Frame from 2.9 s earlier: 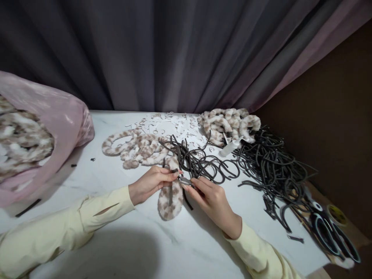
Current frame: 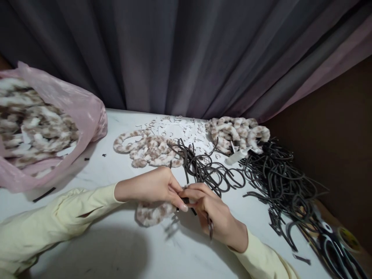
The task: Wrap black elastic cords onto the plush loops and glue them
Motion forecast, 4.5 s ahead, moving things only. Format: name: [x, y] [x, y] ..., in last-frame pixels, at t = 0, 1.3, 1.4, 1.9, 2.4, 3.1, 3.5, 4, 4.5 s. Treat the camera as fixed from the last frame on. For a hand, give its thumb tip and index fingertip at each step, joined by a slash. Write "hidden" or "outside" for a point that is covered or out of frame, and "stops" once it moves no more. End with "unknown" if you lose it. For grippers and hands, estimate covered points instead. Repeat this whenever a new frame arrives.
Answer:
spotted plush loop with black cord wrap: [160, 211] [166, 216] [167, 217] [167, 218] [170, 210] [170, 214] [170, 214] [170, 212] [171, 211]
small metal thread snips: [210, 225] [226, 206] [226, 205] [227, 203] [227, 207] [211, 210] [206, 199] [206, 195] [206, 194]
left hand: [188, 210]/[181, 208] [190, 194]/[187, 206] [188, 196]/[189, 208] [186, 203]/[193, 207] [186, 196]/[195, 204] [194, 201]/[188, 213] [192, 199]/[187, 208] [191, 195]/[190, 205] [192, 191]/[192, 200]
right hand: [197, 205]/[202, 221] [202, 199]/[223, 210] [201, 200]/[224, 209] [202, 200]/[224, 207] [202, 199]/[225, 212] [198, 207]/[208, 213] [195, 200]/[200, 201] [192, 197]/[201, 199] [194, 194]/[203, 198]

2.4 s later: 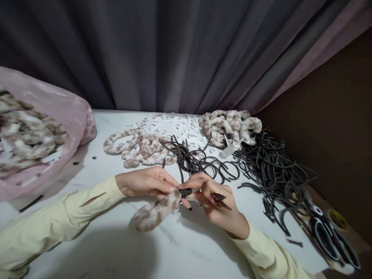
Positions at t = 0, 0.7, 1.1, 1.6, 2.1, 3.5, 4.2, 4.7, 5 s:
spotted plush loop with black cord wrap: [162, 208] [163, 211] [163, 212] [164, 210] [165, 208] [168, 192] [169, 194] stops
small metal thread snips: [218, 200] [204, 204] [199, 193] [199, 189] [198, 188] [187, 181] stops
left hand: [178, 192]/[188, 199] [187, 197]/[181, 209] [185, 195]/[181, 204] [184, 191]/[184, 200] [185, 187]/[185, 196] [176, 170]/[179, 174] stops
right hand: [194, 194]/[216, 204] [191, 202]/[200, 207] [189, 195]/[193, 196] [186, 193]/[194, 194] [187, 189]/[195, 193] [185, 183]/[188, 189] [185, 183]/[197, 196] [185, 183]/[198, 195] [184, 182]/[194, 194]

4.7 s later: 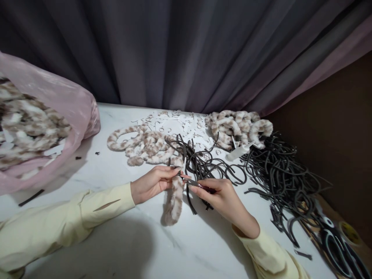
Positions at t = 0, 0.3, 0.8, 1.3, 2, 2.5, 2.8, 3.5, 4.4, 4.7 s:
small metal thread snips: [194, 184] [193, 182] [193, 180] [195, 179] [189, 183] [187, 184] [189, 184] [190, 183] [185, 176] [186, 175]
left hand: [182, 171]/[186, 175] [182, 171]/[184, 174] [184, 174]/[187, 174] [183, 172]/[183, 172] [185, 172]/[179, 174] [184, 171]/[175, 175] [185, 171]/[176, 175] [185, 170]/[175, 174] [182, 162]/[180, 165] [180, 164]/[177, 166]
right hand: [192, 186]/[204, 199] [190, 185]/[200, 198] [192, 182]/[200, 197] [195, 182]/[200, 192] [190, 188]/[194, 192] [186, 187]/[192, 194] [185, 187]/[203, 200] [188, 184]/[197, 199] [183, 180]/[185, 183] [183, 178]/[184, 181]

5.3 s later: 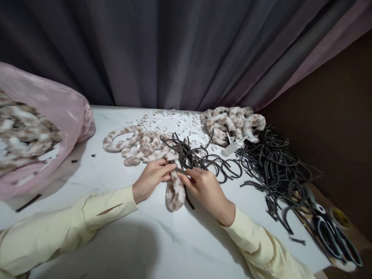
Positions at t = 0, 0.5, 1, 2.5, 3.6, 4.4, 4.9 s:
spotted plush loop with black cord wrap: [175, 188] [176, 187] [175, 189] [175, 188] [172, 186] [155, 203] [160, 187]
small metal thread snips: [184, 172] [188, 170] [187, 171] [187, 175] [186, 176] [198, 196] [186, 206]
left hand: [178, 164]/[175, 168] [178, 164]/[176, 169] [180, 165]/[179, 174] [179, 160]/[180, 166] [179, 162]/[175, 167] [178, 198]/[173, 194] [161, 198]/[163, 199]
right hand: [181, 174]/[185, 181] [185, 172]/[207, 183] [184, 173]/[205, 182] [184, 177]/[193, 186] [183, 177]/[198, 187] [189, 197]/[192, 197] [184, 203]/[180, 205]

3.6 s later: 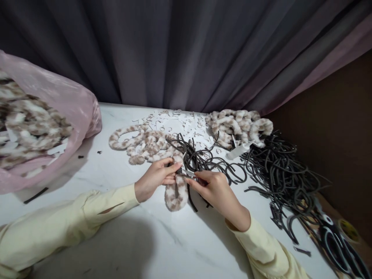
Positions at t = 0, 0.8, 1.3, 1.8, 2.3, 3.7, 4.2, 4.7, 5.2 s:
spotted plush loop with black cord wrap: [176, 188] [159, 203] [164, 187] [161, 186] [167, 187] [167, 205] [175, 197] [178, 194] [178, 195]
small metal thread snips: [191, 177] [203, 198] [190, 209] [200, 219] [203, 206] [203, 203] [204, 179] [199, 180] [195, 183]
left hand: [185, 163]/[180, 168] [183, 200]/[178, 195] [165, 199]/[167, 199] [163, 196]/[172, 193] [158, 200]/[175, 194] [193, 197]/[183, 200] [190, 173]/[191, 179] [188, 171]/[191, 174] [188, 172]/[192, 176]
right hand: [188, 179]/[203, 190] [193, 199]/[197, 199] [188, 205]/[184, 207] [184, 206]/[192, 215] [186, 203]/[199, 212] [198, 195]/[200, 201] [208, 178]/[211, 185] [202, 185]/[201, 187] [198, 189]/[197, 190]

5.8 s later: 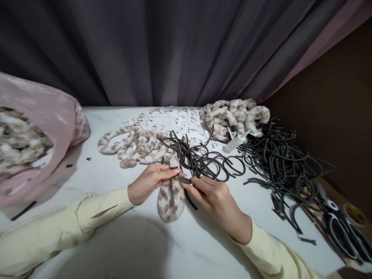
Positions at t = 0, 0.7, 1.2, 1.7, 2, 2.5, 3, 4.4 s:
spotted plush loop with black cord wrap: [171, 195] [174, 193] [176, 192] [175, 192] [176, 193] [159, 192] [171, 190] [185, 201]
small metal thread snips: [187, 181] [182, 175] [184, 173] [186, 175] [187, 176] [207, 173] hidden hidden
left hand: [180, 170]/[185, 173] [179, 164]/[182, 168] [180, 166]/[180, 169] [179, 165]/[179, 170] [177, 163]/[182, 167] [183, 169]/[178, 179] [187, 168]/[180, 195] [178, 188]/[180, 192]
right hand: [188, 185]/[190, 189] [181, 178]/[180, 181] [184, 178]/[186, 186] [186, 178]/[194, 194] [185, 179]/[195, 194] [203, 172]/[210, 176] [186, 187]/[185, 183] [186, 199]/[185, 191]

